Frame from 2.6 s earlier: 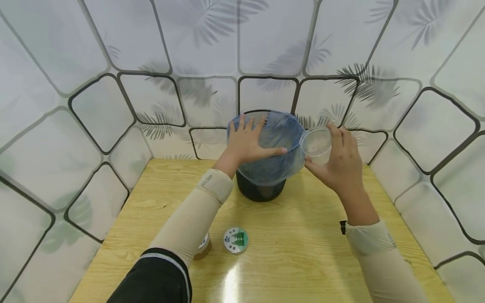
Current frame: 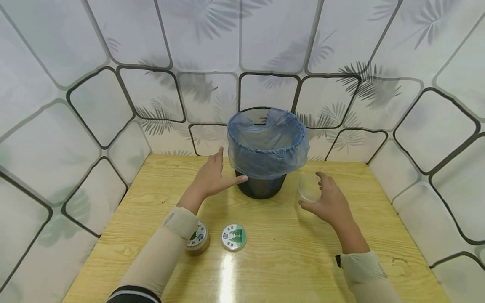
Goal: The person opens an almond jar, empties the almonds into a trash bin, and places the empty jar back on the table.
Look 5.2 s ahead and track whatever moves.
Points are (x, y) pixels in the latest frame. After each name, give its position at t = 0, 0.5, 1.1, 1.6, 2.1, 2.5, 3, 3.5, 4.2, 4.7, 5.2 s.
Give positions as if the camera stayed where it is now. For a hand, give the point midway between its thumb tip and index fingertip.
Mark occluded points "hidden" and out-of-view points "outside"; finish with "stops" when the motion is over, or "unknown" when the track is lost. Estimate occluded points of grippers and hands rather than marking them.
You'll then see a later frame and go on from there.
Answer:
empty clear plastic jar: (309, 190) (308, 197) (307, 203) stops
left hand: (234, 160) (229, 172) (224, 178) (215, 185) (211, 197) (208, 206) (206, 210) (205, 218) (205, 227) (206, 231) (205, 232)
right hand: (308, 186) (306, 193) (305, 196) (305, 197) (306, 198) (305, 197) (296, 195) (281, 195) (257, 202) (241, 208) (227, 213)

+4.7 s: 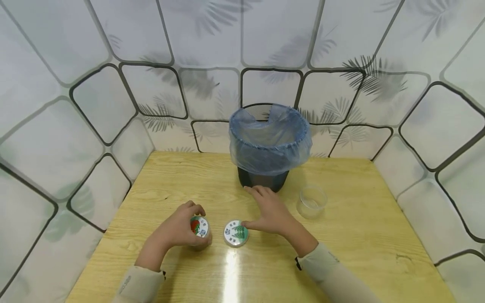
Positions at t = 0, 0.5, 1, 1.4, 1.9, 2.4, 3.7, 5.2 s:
clear jar of almonds: (200, 237) (200, 236) (201, 236) (200, 236) (200, 236) (201, 236) (209, 224) (239, 212)
round lid with red picture: (198, 227) (197, 226) (198, 227) (198, 227) (198, 226) (199, 226) (203, 217) (226, 206)
left hand: (208, 227) (207, 228) (207, 229) (208, 229) (207, 229) (207, 230) (212, 220) (236, 207)
right hand: (242, 204) (229, 210) (218, 219) (212, 224) (207, 230) (203, 232) (200, 226) (227, 212)

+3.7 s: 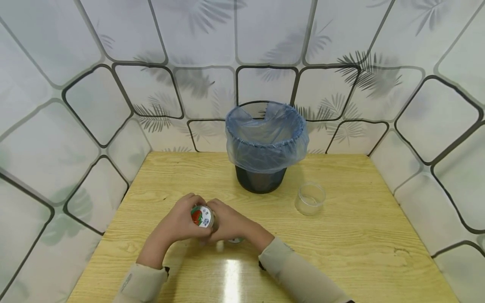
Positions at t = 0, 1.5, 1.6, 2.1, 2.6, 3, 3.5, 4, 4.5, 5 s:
clear jar of almonds: (208, 224) (237, 211) (239, 211) (248, 209) (254, 208) stops
round lid with red picture: (201, 216) (225, 205) (225, 204) (223, 198) (225, 201) (223, 203) (220, 204) (215, 207) (213, 210) (211, 212)
left hand: (210, 219) (234, 206) (235, 206) (233, 200) (234, 203) (233, 204) (229, 206) (225, 208) (221, 210) (218, 211)
right hand: (198, 226) (225, 211) (227, 211) (241, 208) (248, 209) (250, 209) stops

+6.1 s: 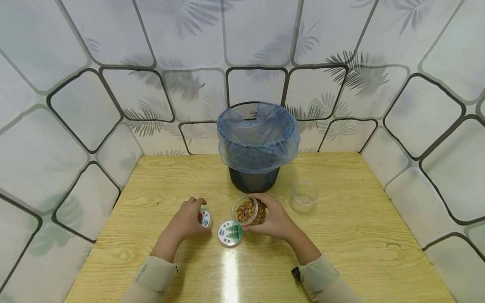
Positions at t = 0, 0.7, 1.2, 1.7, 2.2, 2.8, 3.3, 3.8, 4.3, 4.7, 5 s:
left hand: (210, 217) (211, 219) (212, 219) (217, 203) (220, 192) (220, 181) (224, 169) (227, 160) (230, 152) (231, 143) (235, 133)

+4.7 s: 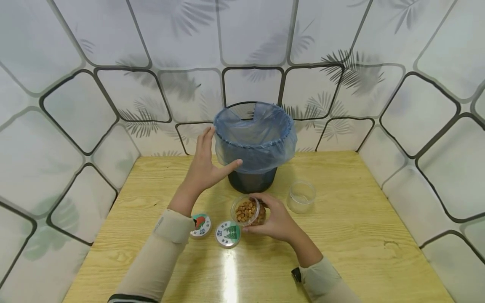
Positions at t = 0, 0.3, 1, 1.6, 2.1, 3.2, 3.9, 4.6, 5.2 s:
clear jar of almonds: (249, 212) (248, 212) (249, 212) (252, 212) (253, 211) (256, 208) (260, 201) (267, 193) (270, 185)
left hand: (227, 144) (231, 133) (248, 119) (257, 119) unknown
right hand: (246, 213) (245, 214) (246, 214) (249, 213) (249, 213) (253, 209) (258, 202) (265, 193) (269, 187)

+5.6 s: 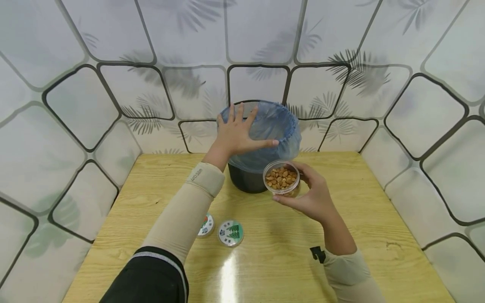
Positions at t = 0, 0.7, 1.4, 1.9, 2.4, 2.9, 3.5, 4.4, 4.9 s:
clear jar of almonds: (282, 179) (288, 171) (292, 167) (297, 160) (301, 153) (300, 147) (302, 141) (306, 134) (308, 129)
right hand: (280, 181) (286, 173) (289, 168) (294, 159) (298, 150) (297, 145) (298, 140) (302, 131) (304, 128)

